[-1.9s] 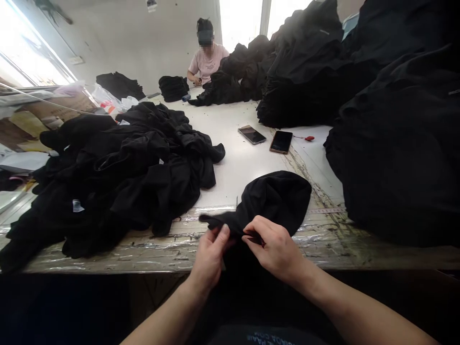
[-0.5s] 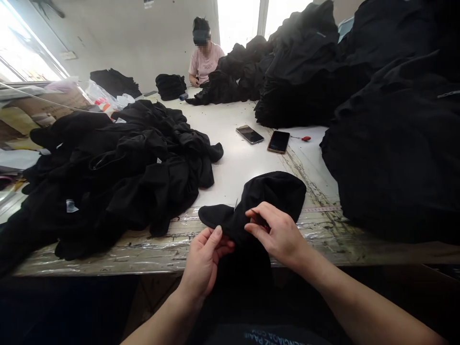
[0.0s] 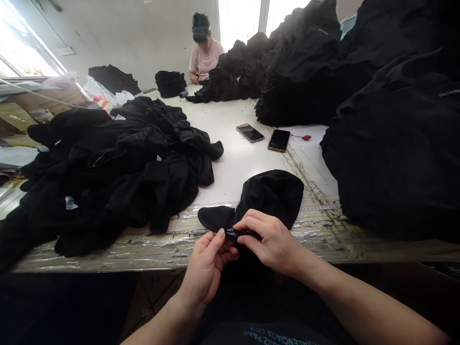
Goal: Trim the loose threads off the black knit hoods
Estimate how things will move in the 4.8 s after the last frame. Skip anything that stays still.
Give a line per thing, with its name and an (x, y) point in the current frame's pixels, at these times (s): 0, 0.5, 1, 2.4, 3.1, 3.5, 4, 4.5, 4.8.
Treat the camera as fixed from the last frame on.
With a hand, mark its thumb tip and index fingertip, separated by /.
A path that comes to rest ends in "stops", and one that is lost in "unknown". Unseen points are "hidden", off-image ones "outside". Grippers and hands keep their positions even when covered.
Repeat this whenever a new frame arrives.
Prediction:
black knit hood: (256, 203) (253, 203) (248, 214) (260, 206) (261, 204) (261, 202) (260, 206) (260, 225) (263, 218)
red and black thread snips: (243, 234) (242, 232) (252, 217) (270, 217) (271, 221) (274, 226) (265, 232) (330, 169) (310, 173)
left hand: (226, 229)/(231, 236) (226, 230)/(231, 237) (222, 226)/(217, 216) (241, 216)/(241, 230) (250, 221)/(249, 233) (251, 217)/(250, 227) (252, 223)/(255, 229) (206, 221)/(198, 207) (242, 213)/(243, 208)
right hand: (242, 236)/(235, 233) (242, 231)/(237, 232) (240, 235)/(236, 229) (256, 227)/(254, 222) (258, 230)/(255, 224) (270, 229)/(264, 216) (274, 235)/(266, 234) (317, 175)/(320, 167) (293, 176)/(296, 169)

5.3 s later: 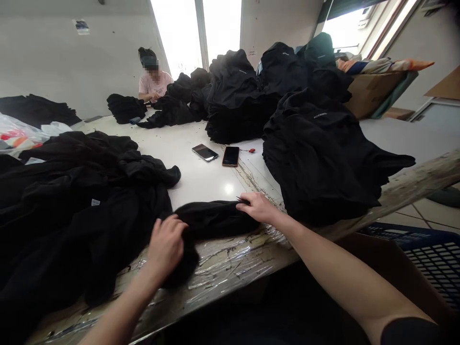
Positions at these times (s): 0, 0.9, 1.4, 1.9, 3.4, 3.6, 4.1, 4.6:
black knit hood: (207, 222) (204, 238) (194, 239) (192, 241) (191, 245) (190, 245) (189, 248) (189, 249)
red and black thread snips: (244, 200) (254, 246) (225, 253) (221, 254) (219, 256) (221, 257) (218, 259) (217, 258)
left hand: (180, 238)/(192, 229) (213, 247)/(212, 246) (218, 253)/(219, 252) (219, 257)/(221, 256) (223, 262)/(223, 265) (224, 263)/(224, 264) (225, 266)/(224, 264) (228, 266)/(227, 268)
right hand: (235, 208)/(238, 210) (244, 257)/(237, 243) (224, 257)/(222, 254) (225, 258)/(224, 260) (224, 258)/(221, 260) (221, 261)/(217, 259) stops

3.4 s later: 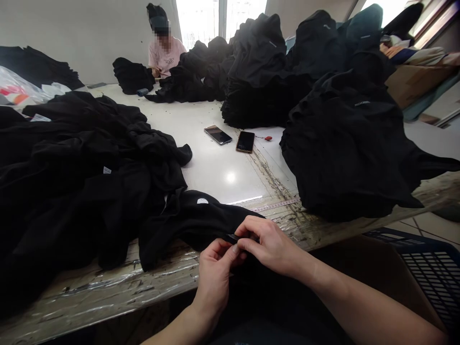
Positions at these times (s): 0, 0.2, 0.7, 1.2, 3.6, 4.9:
black knit hood: (206, 224) (205, 224) (204, 227) (204, 228) (219, 174) (230, 203)
red and black thread snips: (237, 238) (239, 239) (237, 241) (235, 240) (346, 145) (247, 253)
left hand: (242, 245)/(240, 247) (243, 245)/(241, 246) (244, 248)/(241, 246) (246, 248)/(242, 250) (159, 170)/(152, 185) (230, 245)/(234, 251)
right hand: (242, 241)/(239, 242) (240, 243)/(235, 240) (240, 243)/(238, 239) (240, 243)/(237, 241) (320, 148)/(309, 146) (252, 257)/(242, 251)

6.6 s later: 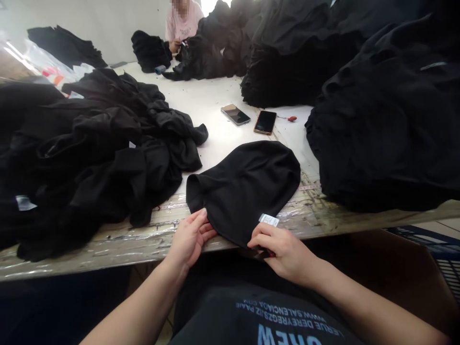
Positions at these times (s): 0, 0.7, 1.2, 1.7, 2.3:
red and black thread snips: (263, 252) (268, 232) (247, 228) (253, 237) (263, 215)
left hand: (211, 211)/(213, 212) (218, 215)/(215, 212) (239, 223)/(237, 226) (223, 203)/(221, 206) (250, 206)/(251, 203)
right hand: (264, 250)/(249, 250) (257, 234)/(253, 233) (242, 231)/(237, 223) (252, 237)/(244, 234) (259, 214)/(254, 213)

